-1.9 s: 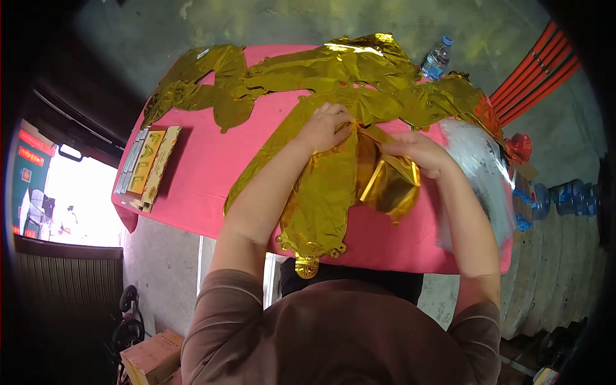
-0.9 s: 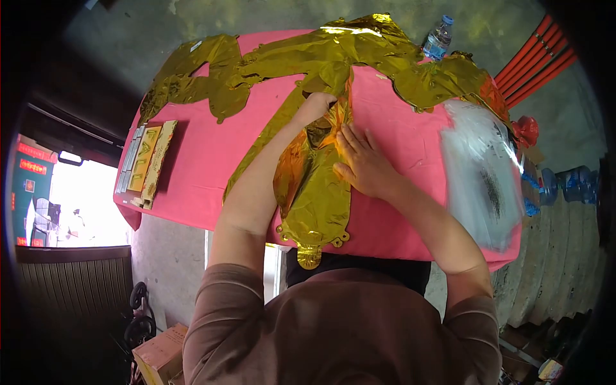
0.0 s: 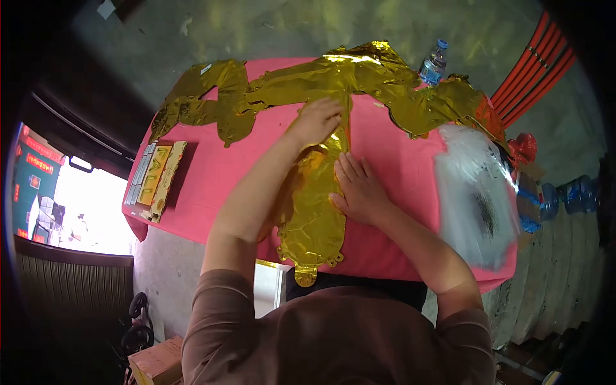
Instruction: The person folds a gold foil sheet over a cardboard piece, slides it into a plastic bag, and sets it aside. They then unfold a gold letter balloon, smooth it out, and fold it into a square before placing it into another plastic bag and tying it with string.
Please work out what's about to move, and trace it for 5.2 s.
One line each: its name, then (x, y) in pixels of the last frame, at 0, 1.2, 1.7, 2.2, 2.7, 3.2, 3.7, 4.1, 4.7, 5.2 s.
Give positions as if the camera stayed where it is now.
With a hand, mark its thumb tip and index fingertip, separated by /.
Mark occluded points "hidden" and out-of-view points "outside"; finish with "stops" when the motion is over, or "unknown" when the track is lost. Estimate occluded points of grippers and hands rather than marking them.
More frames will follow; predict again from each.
gold foil letter balloon: (316, 188) (316, 184) (303, 189) (297, 194) (312, 181) (313, 190) stops
left hand: (338, 118)/(342, 105) (346, 115)/(344, 98) (269, 176)/(253, 169) (251, 196)/(245, 185) (327, 201)/(319, 197) (293, 171)/(288, 155) (310, 194)/(304, 162) unknown
right hand: (334, 195)/(339, 163) (321, 203)/(327, 165) (321, 203)/(326, 165) (320, 202)/(326, 165) (328, 202)/(329, 167) (328, 199)/(325, 165) (327, 199)/(325, 165) (328, 189)/(319, 164) (328, 202)/(320, 172) (329, 202)/(321, 173)

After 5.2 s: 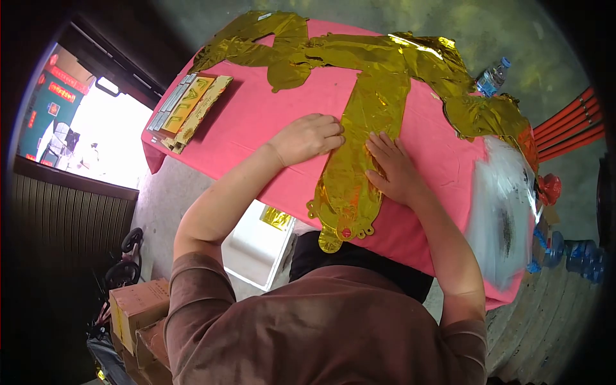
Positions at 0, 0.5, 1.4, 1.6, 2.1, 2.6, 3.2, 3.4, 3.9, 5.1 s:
gold foil letter balloon: (358, 156) (364, 154) (370, 123) (370, 123) (369, 124) (369, 125) (370, 126) (371, 125) stops
left hand: (332, 147)/(338, 140) (329, 159)/(340, 153) (349, 142)/(341, 143) (348, 138)/(339, 142) (328, 140)/(340, 128) (329, 136)/(336, 125) (325, 146)/(339, 136) (328, 146)/(342, 137) (331, 146)/(341, 140) (345, 144)/(336, 143)
right hand: (370, 172)/(370, 141) (399, 167)/(392, 144) (389, 147)/(394, 158) (390, 147)/(395, 159) (390, 145)/(394, 154) (391, 144)/(392, 153) (391, 145)/(392, 154) (391, 145)/(391, 153) (393, 144)/(395, 153) (390, 142)/(399, 126)

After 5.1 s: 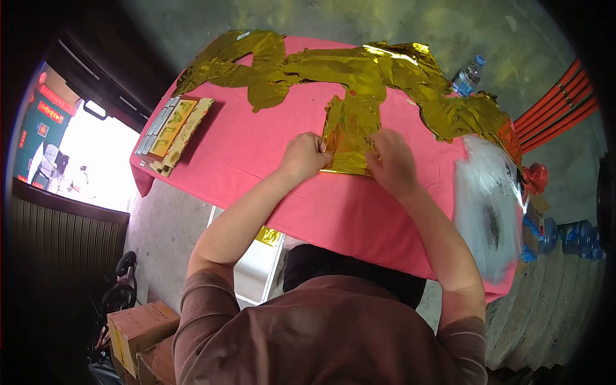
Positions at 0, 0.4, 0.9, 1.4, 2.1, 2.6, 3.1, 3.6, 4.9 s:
left hand: (325, 158)/(316, 158) (325, 157)/(318, 156) (326, 143)/(326, 130) (317, 159)/(311, 163) (316, 159)/(319, 159) (316, 166)/(310, 166) (314, 146)/(324, 132) (324, 134)/(322, 115) (331, 126)/(326, 120)
right hand: (368, 153)/(376, 136) (346, 176)/(350, 144) unknown

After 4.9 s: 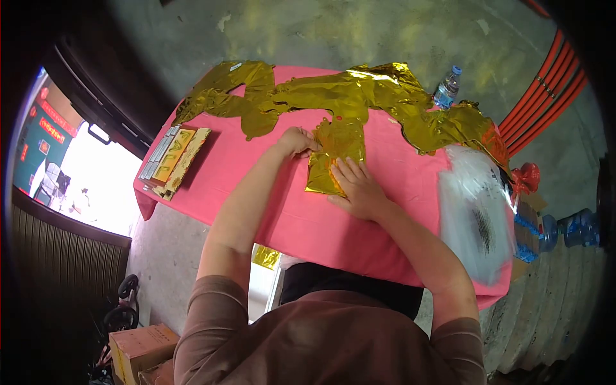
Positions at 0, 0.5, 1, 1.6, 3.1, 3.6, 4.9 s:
gold foil letter balloon: (336, 154) (341, 176) (343, 190) (340, 208) (334, 214) (330, 213) (330, 217)
left hand: (318, 150)/(313, 145) (319, 165)/(313, 166) (321, 173)/(319, 171) (316, 185)/(315, 181) (322, 242)/(338, 216) (318, 264)/(332, 234) (308, 199)/(315, 191)
right hand: (332, 197)/(336, 166) (371, 158)/(371, 154) (362, 172)/(362, 174) (364, 186)/(363, 180) (347, 217)/(344, 188) (342, 223)/(343, 189) (342, 223)/(345, 190)

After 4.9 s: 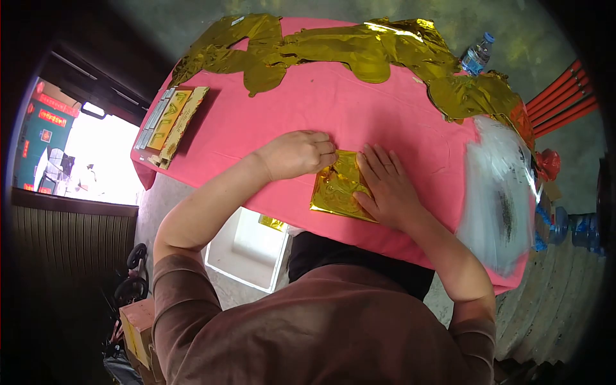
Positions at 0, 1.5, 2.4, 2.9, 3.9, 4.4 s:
gold foil letter balloon: (345, 185) (345, 188) (345, 189) (344, 189) (343, 189) (341, 228)
left hand: (320, 164)/(329, 155) (318, 189)/(331, 167) (319, 186)/(330, 166) (319, 161)/(326, 153) (313, 181)/(332, 164) (310, 233)/(325, 208)

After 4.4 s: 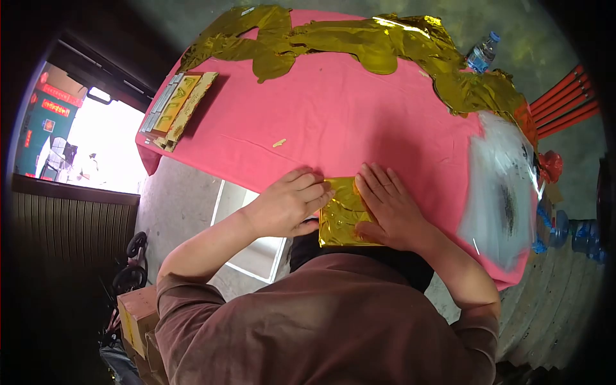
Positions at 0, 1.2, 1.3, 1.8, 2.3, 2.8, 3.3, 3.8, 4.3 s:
gold foil letter balloon: (346, 212) (371, 128) (371, 130) (378, 130) (377, 137) stops
printed cardboard insert card: (191, 109) (191, 109) (191, 109) (191, 109) (191, 109) (191, 109) (191, 109) (200, 67) (194, 81)
left hand: (315, 215)/(331, 191) (355, 152)/(358, 154) (357, 149)/(363, 150) (365, 160)/(370, 156) (319, 135)/(332, 137) (195, 110)/(188, 110) (226, 80)/(217, 69) (225, 80)/(213, 59) (213, 69)/(207, 62)
right hand: (358, 224)/(362, 176) (398, 148)/(390, 140) (394, 147)/(387, 140) (394, 150)/(391, 143) (392, 158)/(388, 150) stops

